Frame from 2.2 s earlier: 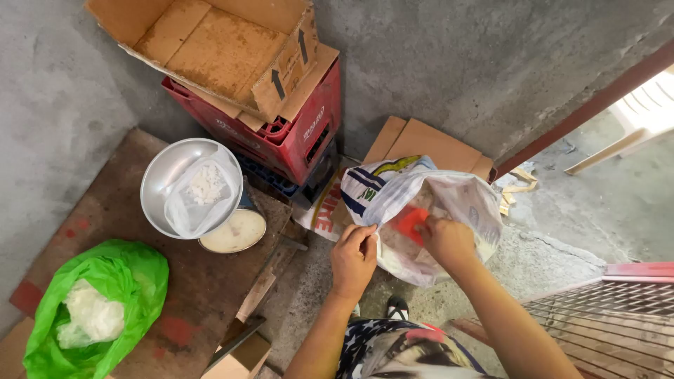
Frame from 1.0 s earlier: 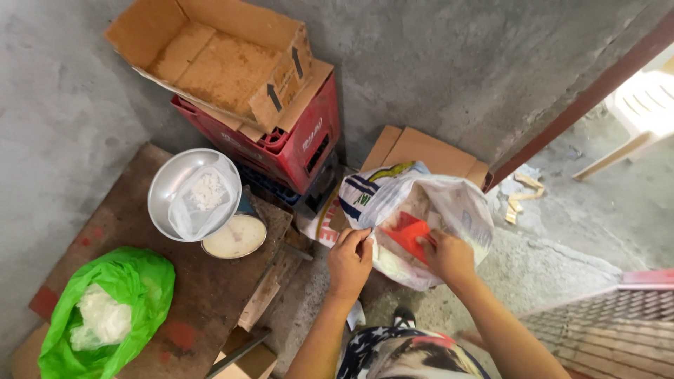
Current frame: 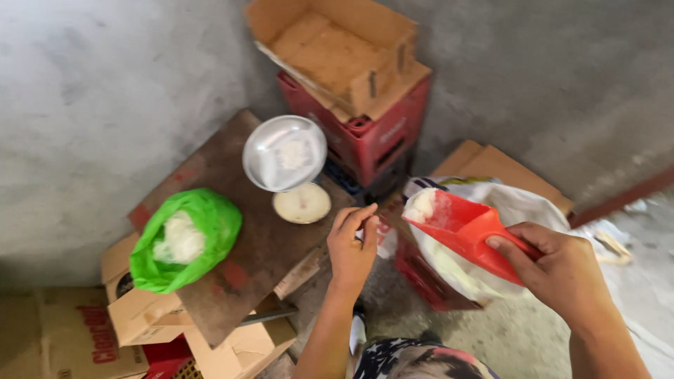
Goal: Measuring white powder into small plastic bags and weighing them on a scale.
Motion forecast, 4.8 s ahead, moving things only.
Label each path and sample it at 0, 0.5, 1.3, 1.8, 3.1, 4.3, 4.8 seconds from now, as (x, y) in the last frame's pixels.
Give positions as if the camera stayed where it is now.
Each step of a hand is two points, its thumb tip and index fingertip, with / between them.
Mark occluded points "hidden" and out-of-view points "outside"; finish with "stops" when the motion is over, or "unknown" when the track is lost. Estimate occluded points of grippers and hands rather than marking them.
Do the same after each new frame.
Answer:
red plastic scoop: (469, 232) (320, 170) (290, 148) (430, 191) (453, 228) (477, 240) (443, 234)
white woven sack of powder: (490, 240) (490, 240) (490, 240) (490, 240) (474, 213) (462, 218) (461, 214)
left hand: (373, 218)/(373, 206) (275, 186)/(275, 170) (261, 170)/(257, 153) (348, 208)/(347, 196) (409, 201)/(401, 204) (406, 224)/(398, 225) (405, 219)/(396, 222)
right hand: (497, 243)/(503, 236) (328, 168)/(344, 161) (301, 152)/(319, 145) (458, 200)/(465, 198) (540, 185)/(548, 187) (486, 246)/(489, 247) (448, 232)/(460, 236)

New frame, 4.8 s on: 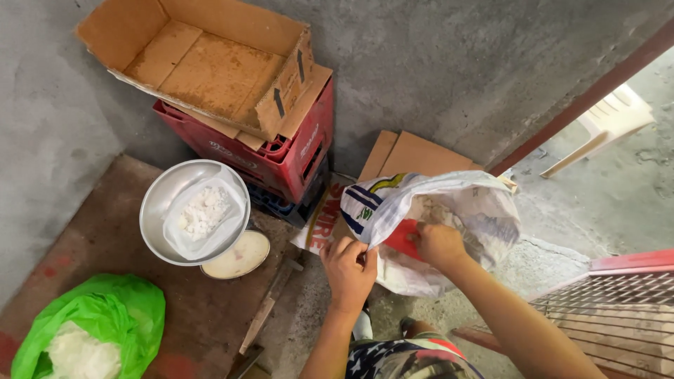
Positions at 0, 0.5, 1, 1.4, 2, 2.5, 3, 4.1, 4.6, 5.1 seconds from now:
red plastic scoop: (404, 238) (410, 240) (433, 243) (426, 242) (412, 249) (421, 241) (418, 251) (461, 279) (312, 246) (235, 206)
white woven sack of powder: (434, 230) (433, 232) (434, 234) (434, 231) (434, 226) (437, 234) (430, 230) (453, 245) stops
left hand: (376, 247)/(367, 254) (380, 250)/(370, 254) (380, 254)/(370, 256) (378, 247)/(368, 251) (388, 248)/(378, 250) (383, 249)/(374, 252) (390, 255)/(381, 257) (369, 292)/(362, 280) (216, 271)/(201, 254) (208, 245)/(197, 225)
right hand: (411, 237)/(422, 236) (416, 236)/(425, 236) (438, 247)/(452, 249) (431, 244)/(444, 244) (421, 252)/(433, 249) (430, 243)/(442, 240) (424, 259)/(434, 256) (497, 303)/(504, 287) (338, 266)/(353, 249) (245, 220)/(254, 216)

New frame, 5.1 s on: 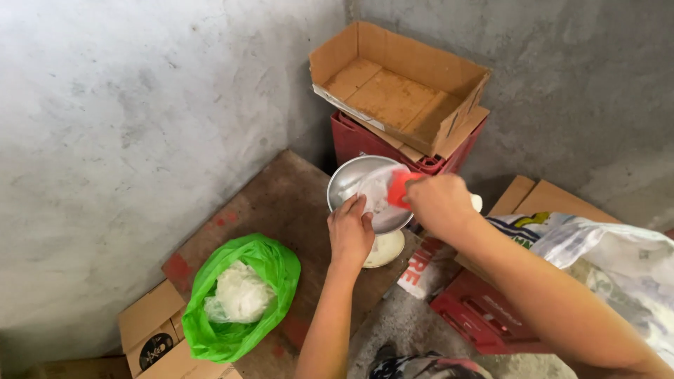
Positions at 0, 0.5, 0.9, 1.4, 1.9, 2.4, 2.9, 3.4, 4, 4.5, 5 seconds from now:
red plastic scoop: (401, 188) (466, 204) (646, 283) (573, 285) (566, 283) (519, 295) (538, 274) (552, 277) (552, 279) (557, 296) (538, 285)
white woven sack of powder: (600, 268) (600, 268) (600, 268) (612, 274) (588, 267) (574, 271) (567, 274) (558, 272) (559, 274) (551, 274) (545, 276)
left hand: (368, 216)/(364, 197) (406, 211)/(404, 195) (519, 248)/(522, 234) (554, 281)/(553, 263) (533, 271)/(533, 264) (537, 271)/(538, 267) (524, 267)/(525, 265) stops
right hand: (415, 200)/(422, 198) (495, 220)/(510, 215) outside (589, 289)/(597, 292) (567, 286)/(585, 294) (528, 279)/(529, 286) (547, 279)/(557, 289) (562, 281)/(577, 283) (559, 286)/(572, 291) (566, 302)/(578, 306) (546, 293)/(557, 296)

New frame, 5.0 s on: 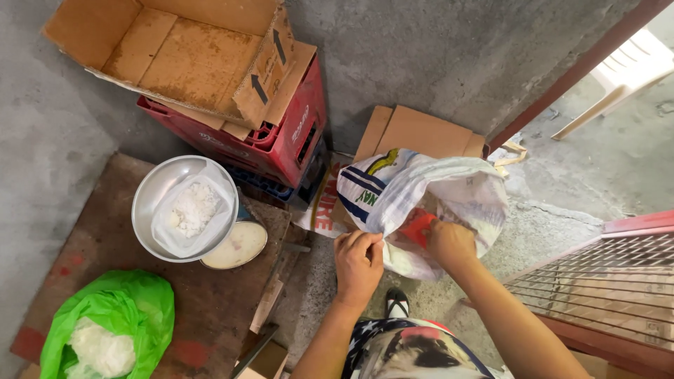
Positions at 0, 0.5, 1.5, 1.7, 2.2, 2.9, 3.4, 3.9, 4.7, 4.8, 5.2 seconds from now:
red plastic scoop: (418, 227) (431, 226) (342, 246) (263, 232) (210, 198) (332, 217) (493, 229) (415, 203) (409, 229) (420, 225) (410, 221)
white woven sack of powder: (427, 212) (429, 209) (468, 187) (468, 187) (468, 187) (468, 187) (431, 198) (433, 191) (431, 199) stops
left hand: (381, 242)/(380, 238) (396, 247)/(394, 242) (250, 268)/(232, 253) (213, 253)/(192, 235) (199, 237)/(182, 215) (240, 246)/(230, 229) (397, 232)/(389, 214) (396, 233)/(389, 216) (390, 235)/(388, 230) stops
right hand: (425, 233)/(436, 232) (440, 233)/(446, 229) (376, 256)/(385, 239) (286, 240)/(301, 222) (224, 214)/(233, 206) (360, 234)/(379, 221) (520, 229)/(533, 226) (423, 206)/(434, 205) (415, 220)/(421, 219) (427, 221)/(435, 220) (422, 224)/(431, 220)

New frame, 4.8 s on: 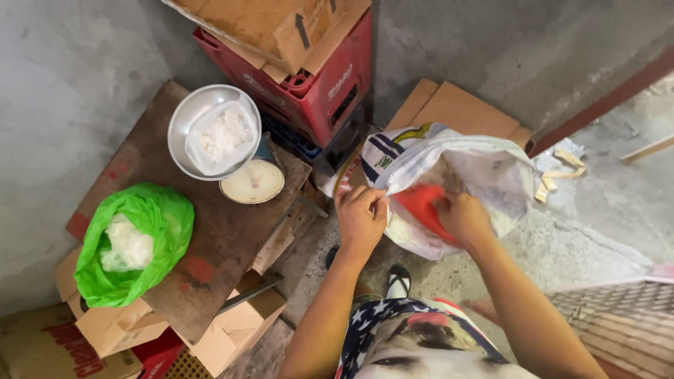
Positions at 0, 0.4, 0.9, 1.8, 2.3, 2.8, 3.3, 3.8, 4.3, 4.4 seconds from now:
red plastic scoop: (425, 206) (416, 201) (425, 222) (425, 212) (455, 222) (306, 183) (230, 140) (224, 145) (361, 187) (402, 194)
left hand: (385, 200)/(383, 196) (385, 198)/(383, 195) (387, 203)/(384, 199) (389, 205)/(386, 200) (368, 200)/(364, 193) (236, 192)/(223, 178) (226, 170)/(216, 149) (201, 176)/(188, 158) (285, 195)/(281, 189) (312, 198)/(309, 193)
right hand: (432, 203)/(442, 206) (427, 206)/(437, 204) (433, 225)/(442, 220) (439, 222)/(449, 220) (487, 234)/(494, 225) (329, 186)/(343, 177) (243, 148)/(252, 146) (237, 161)/(258, 153) (378, 203)/(397, 193) (425, 212)/(444, 203)

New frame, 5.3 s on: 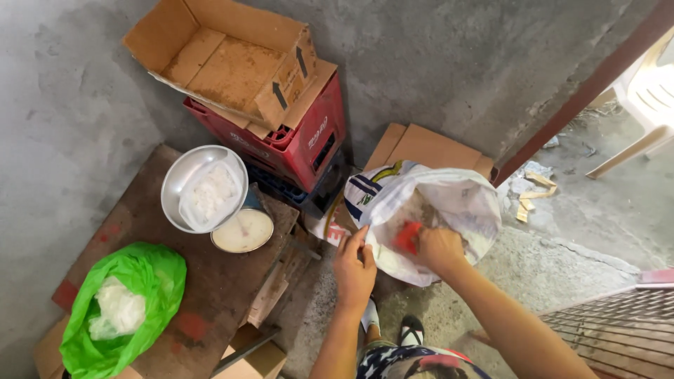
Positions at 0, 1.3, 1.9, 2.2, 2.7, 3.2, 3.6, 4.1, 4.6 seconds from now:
red plastic scoop: (409, 237) (404, 224) (417, 243) (397, 234) (398, 239) (409, 238) (399, 228) (406, 241) (398, 233)
white woven sack of powder: (425, 222) (411, 216) (408, 215) (409, 218) (408, 217) (413, 218) (408, 215) stops
left hand: (368, 246)/(366, 226) (354, 237)/(351, 221) (353, 239)/(351, 221) (355, 241)/(354, 223) (354, 241)/(353, 224) stops
right hand: (408, 248)/(427, 243) (408, 231)/(419, 229) (420, 242)/(435, 242) (402, 236)/(415, 235) (406, 240)/(418, 238) (413, 241)/(424, 238) (405, 236)/(417, 233) (412, 246)/(424, 245) (404, 237)/(415, 233)

